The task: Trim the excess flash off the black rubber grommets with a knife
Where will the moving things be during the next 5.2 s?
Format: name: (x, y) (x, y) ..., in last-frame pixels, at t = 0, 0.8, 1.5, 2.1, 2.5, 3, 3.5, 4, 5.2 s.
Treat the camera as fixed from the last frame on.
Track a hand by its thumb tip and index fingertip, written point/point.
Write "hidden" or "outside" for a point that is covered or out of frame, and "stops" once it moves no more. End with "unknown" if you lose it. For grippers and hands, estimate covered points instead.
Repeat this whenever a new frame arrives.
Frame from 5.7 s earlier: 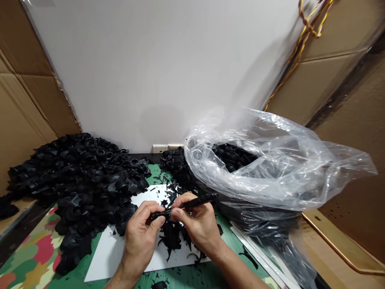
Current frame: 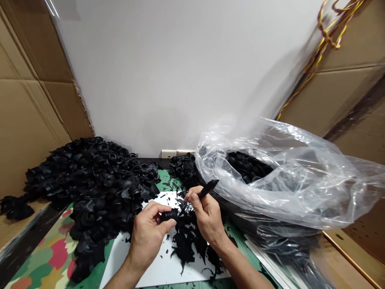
black craft knife: (203, 193) (187, 197) (190, 193) (185, 197) (283, 163) (251, 172) (218, 180) (233, 182) (195, 213)
ribbed black rubber grommet: (169, 216) (172, 211) (174, 208) (169, 211) (242, 158) hidden hidden hidden hidden
ribbed black rubber grommet: hidden hidden hidden hidden hidden hidden (152, 194) (135, 118) (169, 213)
clump of untrimmed black rubber grommets: hidden hidden hidden hidden hidden hidden (155, 206) (155, 142) (177, 197)
left hand: (172, 219)/(172, 213) (179, 218)/(174, 204) (175, 212)/(172, 208) (174, 217)/(169, 207) (154, 197)/(153, 193) (154, 226)/(159, 226) (157, 185)/(150, 195) (138, 111)/(134, 121) (171, 211)/(165, 217)
right hand: (193, 193)/(190, 199) (176, 200)/(181, 212) (180, 197)/(186, 208) (173, 201)/(179, 211) (261, 159)/(248, 165) (237, 173)/(229, 171) (205, 180)/(200, 195) (216, 178)/(210, 182) (187, 201)/(180, 205)

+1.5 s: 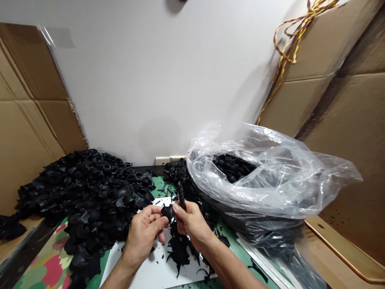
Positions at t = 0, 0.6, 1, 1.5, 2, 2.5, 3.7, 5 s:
black craft knife: (182, 197) (177, 202) (251, 164) (230, 173) (204, 183) (219, 184) (186, 216) (194, 198)
ribbed black rubber grommet: (167, 213) (163, 216) (221, 162) hidden hidden hidden hidden hidden
ribbed black rubber grommet: hidden hidden hidden hidden (146, 201) (126, 134) (163, 218) (161, 222)
clump of untrimmed black rubber grommets: hidden hidden hidden hidden (149, 212) (144, 153) (170, 202) (173, 218)
left hand: (169, 217)/(166, 214) (168, 222)/(163, 213) (148, 204)/(147, 200) (150, 233)/(155, 233) (149, 192)/(144, 202) (128, 129)/(125, 137) (164, 216)/(159, 222) (164, 215)/(162, 226)
right hand: (172, 201)/(179, 212) (165, 206)/(173, 216) (234, 161)/(227, 168) (219, 175)/(214, 174) (191, 184)/(189, 199) (203, 181)/(200, 186) (179, 205)/(173, 210) (186, 195)/(184, 200)

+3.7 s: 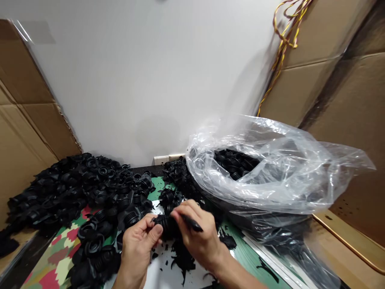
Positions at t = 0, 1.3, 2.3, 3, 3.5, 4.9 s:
black craft knife: (188, 221) (195, 200) (207, 195) (195, 210) (169, 219) (166, 251)
ribbed black rubber grommet: (163, 225) (161, 230) (170, 236) (159, 219) (158, 220) (140, 209)
clump of untrimmed black rubber grommets: (170, 207) (174, 226) (181, 235) (174, 245) (169, 253) (164, 237)
left hand: (164, 223)/(160, 230) (164, 223)/(163, 234) (170, 228)/(169, 241) (158, 216)/(159, 222) (160, 219)/(156, 218) (136, 201)/(143, 199)
right hand: (179, 210)/(173, 215) (186, 198)/(185, 203) (191, 195)/(190, 198) (176, 215)/(175, 218) (172, 220)/(169, 220) (172, 238)/(170, 241)

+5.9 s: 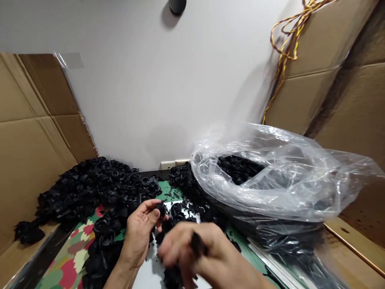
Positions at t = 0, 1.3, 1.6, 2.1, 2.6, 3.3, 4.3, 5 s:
black craft knife: hidden (175, 217) (174, 221) (175, 216) (176, 210) hidden (176, 229) (193, 204)
ribbed black rubber grommet: (160, 210) (167, 222) (166, 228) (162, 224) (158, 221) (157, 222) (163, 223) (162, 219)
left hand: (160, 207)/(159, 202) (167, 217)/(176, 218) (168, 209)/(172, 225) (166, 207)/(164, 221) (159, 204)/(162, 214) (162, 204)/(160, 220) (163, 205)/(165, 216) (162, 210)/(165, 212)

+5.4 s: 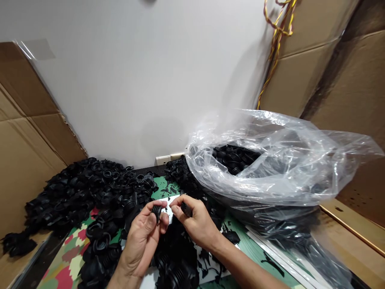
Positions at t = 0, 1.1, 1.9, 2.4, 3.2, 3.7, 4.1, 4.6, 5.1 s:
black craft knife: (186, 210) (186, 207) (183, 213) (187, 206) (196, 196) (193, 205) (190, 226) (206, 195) (195, 207)
ribbed black rubber grommet: (157, 213) (155, 214) (163, 215) (165, 218) (164, 221) (165, 221) (166, 222) stops
left hand: (157, 211)/(161, 204) (149, 210)/(159, 206) (172, 223)/(165, 207) (167, 219)/(167, 211) (163, 218)/(167, 216) (164, 220)/(168, 217) (169, 222)/(171, 221) stops
right hand: (173, 208)/(173, 213) (174, 205)/(178, 213) (167, 216)/(174, 221) (170, 211)/(178, 219) (188, 199)/(186, 201) (174, 215)/(178, 210) (179, 213)/(178, 217) (189, 199)/(192, 201) (177, 216)/(179, 216)

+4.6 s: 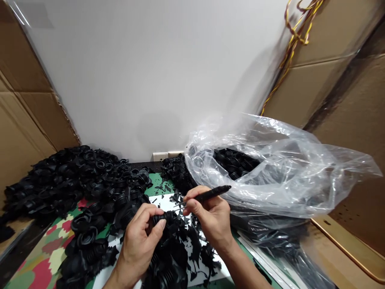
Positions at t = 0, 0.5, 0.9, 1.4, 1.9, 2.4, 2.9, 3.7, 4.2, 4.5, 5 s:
black craft knife: (205, 197) (192, 208) (207, 194) (197, 200) (192, 209) (188, 230) (205, 191) (200, 199) (190, 210) (191, 209) (208, 190)
left hand: (163, 218)/(164, 215) (162, 219)/(164, 217) (164, 221)/(166, 220) (160, 218)/(162, 217) (159, 218)/(163, 219) (163, 221)/(166, 224) (161, 218)/(163, 216) (162, 218)/(161, 208) (165, 222)/(165, 217) (169, 224)/(167, 219) (168, 224)/(164, 221)
right hand: (187, 199)/(189, 201) (172, 216)/(175, 217) (194, 191)/(194, 196) (186, 205)/(183, 204) (177, 216)/(173, 214) (178, 217)/(171, 220) (188, 194)/(188, 193) (183, 206)/(180, 205) (174, 217)/(171, 214) (173, 217)/(170, 218) (191, 192)/(189, 196)

